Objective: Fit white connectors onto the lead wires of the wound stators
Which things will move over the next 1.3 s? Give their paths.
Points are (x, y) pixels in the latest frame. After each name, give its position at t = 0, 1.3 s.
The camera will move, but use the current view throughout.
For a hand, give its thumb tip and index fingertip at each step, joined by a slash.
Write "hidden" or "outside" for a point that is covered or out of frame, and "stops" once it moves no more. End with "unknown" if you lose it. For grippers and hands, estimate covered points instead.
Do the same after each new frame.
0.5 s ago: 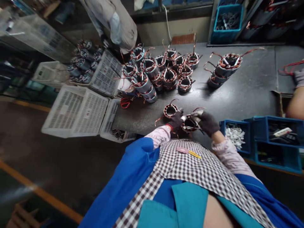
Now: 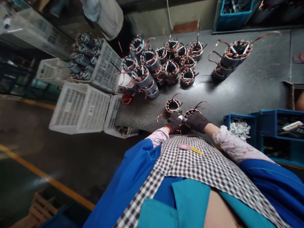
left hand: (181, 116)/(184, 108) (190, 121)/(192, 115)
right hand: (189, 124)/(188, 124) (194, 120)/(192, 116)

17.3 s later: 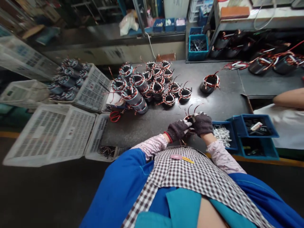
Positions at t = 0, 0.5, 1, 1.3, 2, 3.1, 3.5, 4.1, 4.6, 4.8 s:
stack of wound stators: (190, 125) (191, 126) (189, 128) (192, 128) hidden (187, 127) (186, 127) (186, 125) (192, 126) (198, 126)
left hand: (188, 129)/(191, 126) (187, 129)/(189, 128) (193, 133)/(193, 127) (192, 118)/(192, 119) unknown
right hand: (193, 117)/(195, 119) (196, 114)/(195, 116) (189, 120)/(187, 120) (198, 121)/(193, 120) (222, 136)/(220, 132) (230, 133)/(226, 133) (247, 142)/(249, 142) unknown

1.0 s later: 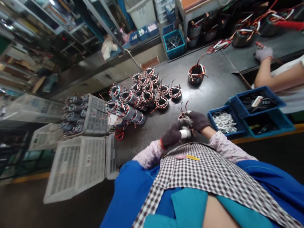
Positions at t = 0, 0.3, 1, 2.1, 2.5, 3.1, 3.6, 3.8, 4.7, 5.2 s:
stack of wound stators: (186, 124) (187, 124) hidden (186, 123) (185, 122) (185, 121) (188, 121) stops
left hand: (188, 129)/(187, 123) (183, 115)/(185, 115) unknown
right hand: (185, 116)/(183, 116) (188, 116)/(185, 116) (225, 121)/(221, 117) (232, 115)/(229, 115) (255, 118)/(257, 118) unknown

